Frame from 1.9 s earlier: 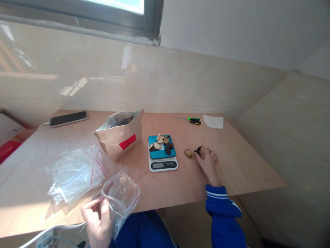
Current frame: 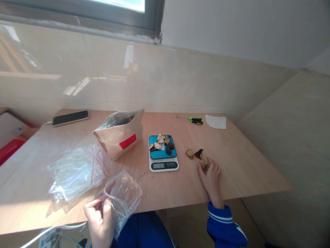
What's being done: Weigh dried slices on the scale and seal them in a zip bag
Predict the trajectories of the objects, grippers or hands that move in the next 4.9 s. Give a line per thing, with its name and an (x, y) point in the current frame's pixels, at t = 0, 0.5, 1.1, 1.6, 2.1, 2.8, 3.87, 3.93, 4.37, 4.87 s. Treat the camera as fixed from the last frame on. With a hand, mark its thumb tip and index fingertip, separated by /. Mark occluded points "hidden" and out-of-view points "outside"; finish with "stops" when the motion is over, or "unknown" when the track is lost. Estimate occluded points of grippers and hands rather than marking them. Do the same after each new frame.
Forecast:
clear zip bag with red seal: (124, 198) (128, 188) (132, 178) (136, 173) (139, 171) (142, 167) (138, 170) (137, 169) (139, 171) (146, 179)
handful of dried slices: (163, 146) (163, 146) (161, 148) (165, 143) (147, 162) (141, 169) (139, 171) (138, 170) (140, 170) (147, 177)
pale dried peel slice: (161, 138) (161, 138) (161, 138) (161, 138) (161, 138) (161, 138) (161, 138) (158, 142) (152, 141) (147, 166)
light tan dried peel slice: hidden hidden hidden hidden hidden (156, 177) (136, 164) hidden hidden hidden
right hand: (201, 164)/(207, 159) (161, 153)/(162, 135) (159, 149)/(156, 144) (164, 142)/(162, 138) (151, 156)/(146, 157) (151, 142)/(143, 138) (148, 153)/(144, 147) (152, 147)/(149, 140) (151, 148)/(147, 136) (155, 167)/(150, 159)

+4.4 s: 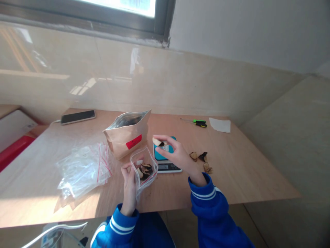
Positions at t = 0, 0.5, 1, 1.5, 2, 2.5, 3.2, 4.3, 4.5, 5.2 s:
clear zip bag with red seal: (144, 171) (151, 180) (160, 169) (167, 177) (168, 182) (179, 186) (178, 189) (179, 187) (178, 192) (183, 202)
handful of dried slices: (144, 171) (152, 182) (162, 174) (169, 182) (172, 188) (182, 198) (182, 197) (182, 196) (180, 200) (185, 212)
pale dried peel slice: (158, 143) (152, 168) (164, 164) hidden hidden hidden hidden hidden hidden hidden
left hand: (134, 165)/(132, 167) (144, 167)/(145, 166) (141, 172)/(145, 169) (145, 172)/(147, 173) (140, 167)/(143, 172) (147, 172)/(152, 168) (149, 173)/(147, 173) (147, 180)/(148, 180) (144, 180)/(144, 184) (142, 183)/(143, 184)
right hand: (157, 149)/(153, 137) (161, 168)/(155, 160) (178, 163)/(171, 159) (191, 168)/(185, 166) (197, 170)/(191, 170) (213, 177)/(204, 176) (213, 174)/(202, 170) (213, 175)/(204, 170) (215, 179)/(204, 174) (222, 185)/(213, 181)

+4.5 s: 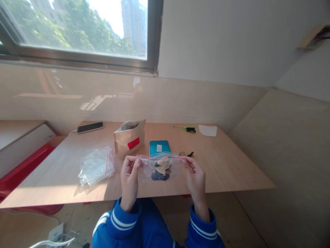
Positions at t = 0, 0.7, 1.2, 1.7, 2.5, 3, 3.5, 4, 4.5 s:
handful of dried slices: (161, 172) (162, 176) (162, 176) (163, 178) (162, 177) (162, 178) (161, 176) (160, 179) (157, 177)
left hand: (139, 159)/(139, 164) (137, 160)/(139, 163) (143, 165)/(143, 166) (141, 164)/(140, 166) (145, 164)/(145, 166) (145, 163)/(144, 165) (144, 162)/(145, 163) (149, 168)/(149, 168) (147, 164)/(147, 163)
right hand: (184, 160)/(180, 159) (186, 161)/(183, 161) (179, 161)/(177, 162) (180, 161)/(180, 164) (175, 163)/(174, 161) (177, 162)/(175, 163) (176, 162)/(174, 161) (172, 165)/(170, 165) (170, 164)/(169, 164)

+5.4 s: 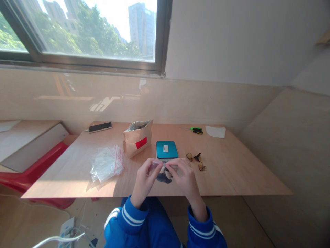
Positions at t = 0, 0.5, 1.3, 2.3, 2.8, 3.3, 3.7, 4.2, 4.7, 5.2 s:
clear zip bag with red seal: (164, 172) (165, 173) (164, 175) (164, 174) (177, 173) (185, 152) (188, 144) stops
handful of dried slices: (164, 176) (165, 176) (164, 178) (163, 177) (181, 175) (187, 152) (189, 144) stops
dark dried peel slice: (197, 157) (197, 157) (197, 157) (197, 157) (197, 157) (197, 157) (195, 157) (183, 143) (171, 145) (171, 145)
curled brown dried peel slice: (190, 156) (190, 156) (190, 156) (190, 156) (190, 156) (190, 156) (190, 155) (178, 142) (165, 146) (165, 146)
left hand: (161, 166)/(162, 165) (164, 165)/(163, 166) (158, 165)/(158, 165) (148, 161)/(150, 166) (155, 163)/(161, 165) (150, 166)/(150, 162) (123, 164)/(123, 161) (120, 168)/(121, 166) (121, 168)/(121, 168) (129, 171)/(131, 171)
right hand: (168, 166)/(167, 167) (171, 163)/(169, 168) (169, 165)/(167, 171) (175, 167)/(171, 171) (189, 165)/(186, 165) unknown

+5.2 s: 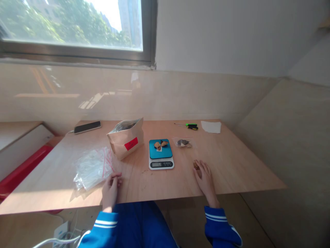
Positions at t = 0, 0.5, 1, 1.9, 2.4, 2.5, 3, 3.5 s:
kraft paper pouch with red label: (126, 138) (126, 138) (126, 138) (126, 138) (133, 144) stops
tan dried peel slice: (196, 166) (180, 148) (167, 147) (167, 147) hidden hidden hidden hidden
left hand: (119, 175)/(121, 174) (118, 176)/(121, 175) (117, 176)/(119, 176) (104, 144)/(103, 138) (121, 139)/(124, 134) (123, 145)/(126, 138) (129, 151)/(131, 144) (126, 143)/(128, 140)
right hand: (195, 169)/(195, 162) (176, 150)/(175, 148) (196, 164)/(193, 164) (179, 150)/(176, 150) (143, 148)/(140, 153) (143, 154)/(140, 159) (129, 146)/(129, 147) (147, 141)/(145, 141)

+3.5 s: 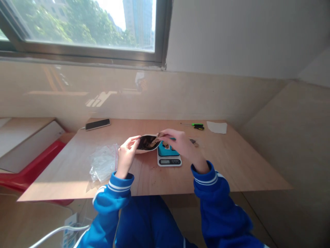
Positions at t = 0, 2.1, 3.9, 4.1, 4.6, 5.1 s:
kraft paper pouch with red label: (144, 144) (144, 142) (145, 144) (145, 145) (145, 145) (134, 132)
left hand: (140, 140)/(141, 137) (140, 149)/(135, 141) (135, 153)/(137, 144) (135, 153)/(137, 144) (135, 154)/(137, 144) (131, 141)/(129, 142)
right hand: (160, 139)/(158, 138) (135, 130)/(136, 136) (150, 143)/(143, 143) unknown

